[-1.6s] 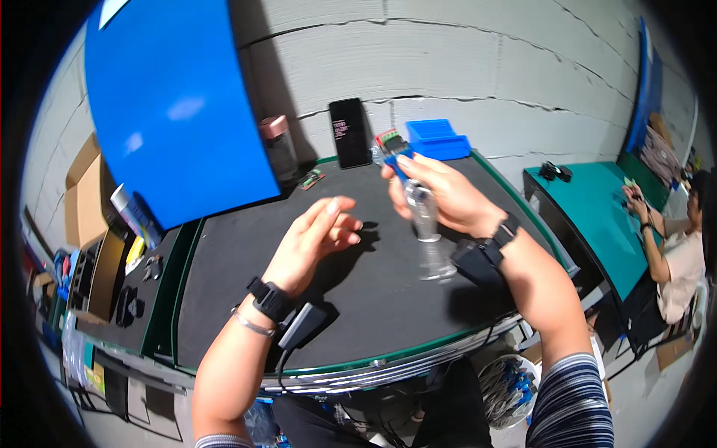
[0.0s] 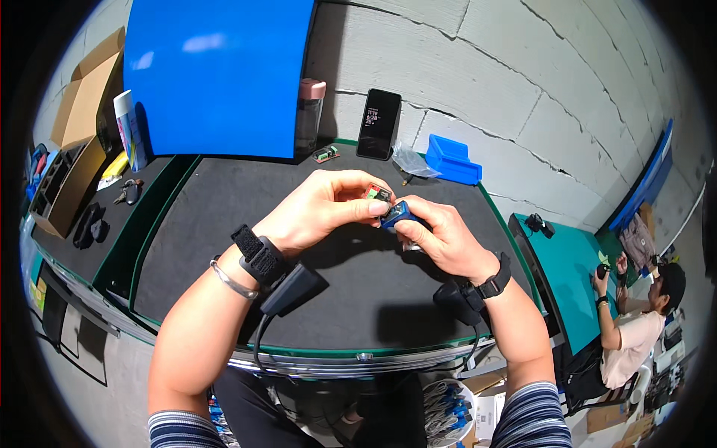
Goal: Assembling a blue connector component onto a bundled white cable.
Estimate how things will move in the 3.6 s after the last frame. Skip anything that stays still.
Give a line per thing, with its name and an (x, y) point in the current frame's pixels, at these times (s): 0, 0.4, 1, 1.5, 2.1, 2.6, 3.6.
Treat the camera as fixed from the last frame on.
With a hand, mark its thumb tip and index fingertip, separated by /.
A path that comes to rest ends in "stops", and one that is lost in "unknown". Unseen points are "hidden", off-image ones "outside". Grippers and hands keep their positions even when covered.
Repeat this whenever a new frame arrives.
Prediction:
bundled white cable with blue connector: (401, 220) (402, 225) (398, 226) (394, 222) (405, 217) (384, 222) (388, 222)
small green terminal adapter board: (379, 197) (374, 206) (374, 212) (359, 206) (355, 204) (338, 202) (352, 147)
left hand: (384, 206)/(392, 198) (380, 220)/(384, 207) (376, 226)/(380, 211) (375, 226)/(375, 199) (365, 229)/(362, 201) (348, 228)/(348, 203) (377, 206)/(378, 208)
right hand: (397, 227)/(390, 218) (393, 229)/(400, 230) (387, 232)/(397, 232) (394, 230)/(399, 226) (394, 230)/(398, 206) (399, 249)/(400, 217) (394, 214)/(374, 228)

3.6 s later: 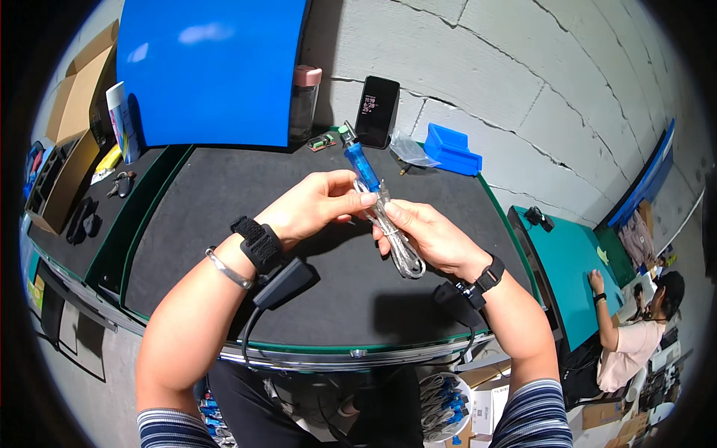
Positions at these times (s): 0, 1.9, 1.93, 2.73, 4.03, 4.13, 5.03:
bundled white cable with blue connector: (384, 213) (373, 210) (373, 209) (373, 187) (367, 158) (366, 158) (358, 168)
small green terminal adapter board: (347, 134) (357, 122) (356, 123) (314, 149) (285, 127) (285, 125) (291, 117)
left hand: (373, 196)/(375, 198) (368, 166)/(379, 165) (364, 159)/(378, 162) (338, 140)/(348, 157) (333, 145)/(338, 132) (330, 146)/(337, 136) (319, 140)/(334, 155)
right hand: (391, 204)/(369, 219) (380, 236)/(359, 219) (381, 236)/(358, 219) (391, 214)/(396, 189) (417, 174)/(417, 161) (417, 175)/(419, 162) (413, 177)/(402, 165)

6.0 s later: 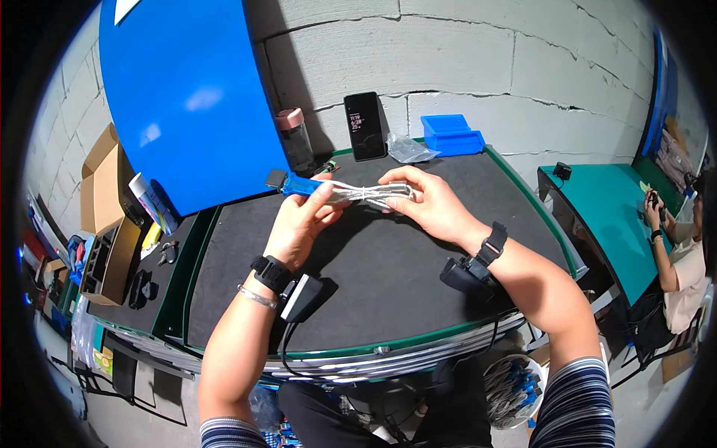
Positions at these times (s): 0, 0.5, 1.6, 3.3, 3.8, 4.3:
bundled white cable with blue connector: (350, 193) (289, 172) outside hidden hidden hidden
small green terminal adapter board: (276, 179) (206, 183) hidden hidden hidden hidden
left hand: (324, 182)/(333, 179) (264, 170)/(277, 172) outside (255, 440)/(255, 437) unknown
right hand: (386, 200)/(381, 184) (397, 184)/(389, 191) (428, 183)/(417, 174) (563, 335)/(557, 337) (499, 401)/(503, 402) (508, 400)/(510, 398)

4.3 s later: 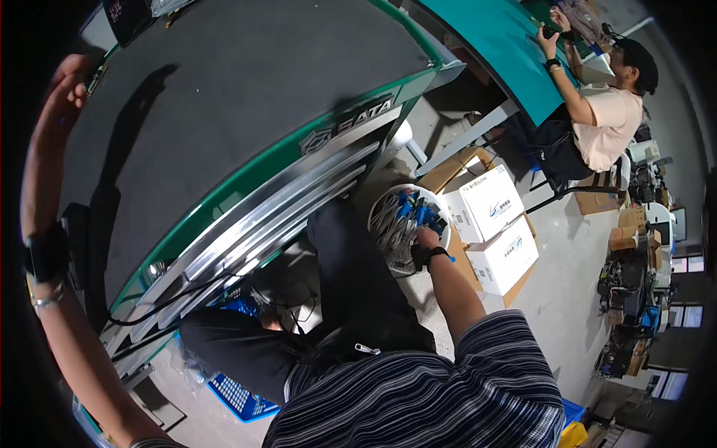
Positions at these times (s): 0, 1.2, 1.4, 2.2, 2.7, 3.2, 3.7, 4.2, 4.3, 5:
bundled white cable with blue connector: hidden hidden (111, 48) (154, 62) (144, 65) (128, 82) (127, 81) (139, 79) (147, 69) (116, 62)
small green terminal adapter board: hidden hidden (65, 87) (112, 81) (97, 89) (93, 98) (88, 95) (60, 113) (55, 117) (71, 95)
right hand: (413, 236)/(415, 234) outside (144, 47)/(151, 31) (146, 88)/(152, 62) (132, 90)/(139, 65) (114, 108)/(131, 85) (115, 103)/(134, 83) (128, 96)/(144, 74) (134, 92)/(146, 70) (115, 82)/(105, 61)

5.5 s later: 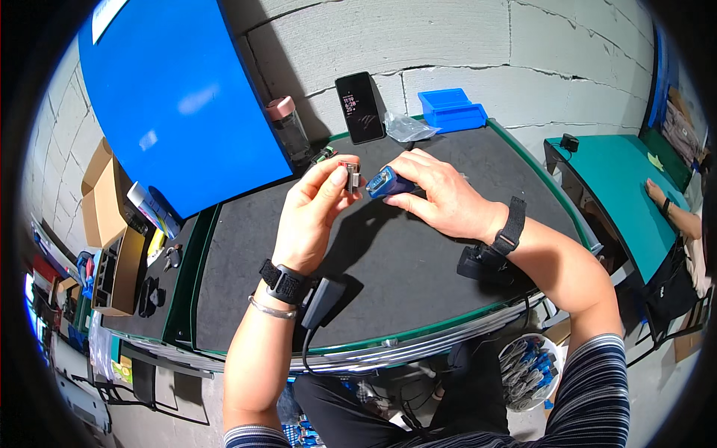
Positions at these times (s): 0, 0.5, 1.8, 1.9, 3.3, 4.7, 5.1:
bundled white cable with blue connector: (394, 184) (399, 195) (402, 211) (402, 211) (403, 197) (401, 179) (401, 182)
small green terminal adapter board: (351, 177) (362, 183) (366, 208) (365, 209) (365, 185) (351, 185) (350, 183)
left hand: (341, 172)/(353, 158) (360, 181)/(364, 168) (368, 206)/(365, 203) (368, 208)/(365, 205) (371, 191)/(373, 189) (357, 185)/(357, 160) (351, 181)/(355, 157)
right hand: (394, 202)/(389, 177) (389, 213)/(393, 189) (393, 228)/(393, 208) (393, 229)/(393, 208) (394, 216)/(388, 184) (407, 191)/(407, 164) (407, 204)/(404, 168)

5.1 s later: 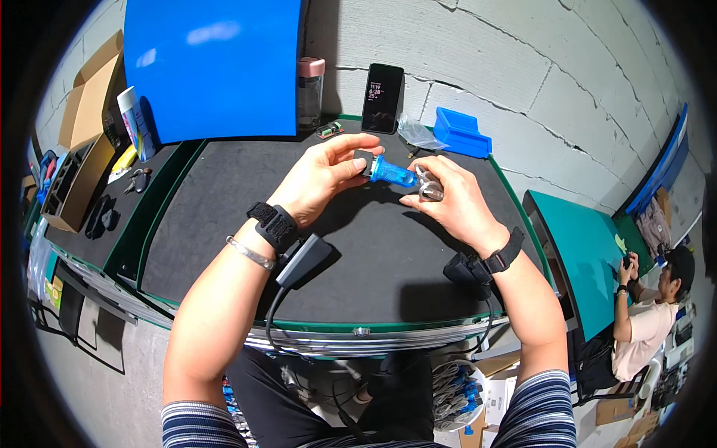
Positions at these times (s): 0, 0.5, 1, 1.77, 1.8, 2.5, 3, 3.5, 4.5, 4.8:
bundled white cable with blue connector: (411, 179) (395, 195) (405, 186) (404, 178) (403, 178) (409, 156) (399, 160) (404, 143) (404, 194) (395, 194)
small green terminal adapter board: (362, 162) (348, 167) (342, 165) hidden hidden hidden hidden hidden (362, 263) (307, 140)
left hand: (368, 160)/(375, 141) (352, 159)/(359, 147) (347, 148)/(349, 141) (404, 239)/(410, 209) (403, 238)/(409, 209) (375, 147)/(397, 151) (358, 127)/(378, 135) (352, 132)/(373, 132) (402, 209)/(398, 202) (391, 181)/(386, 186)
right hand: (407, 202)/(417, 168) (412, 231)/(406, 189) (408, 200)/(404, 198) (418, 170)/(391, 169) (416, 171)/(388, 168) (420, 174)/(422, 150) (437, 177)/(447, 146) (425, 163)/(398, 155) (391, 207)/(386, 188) (393, 205)/(377, 189)

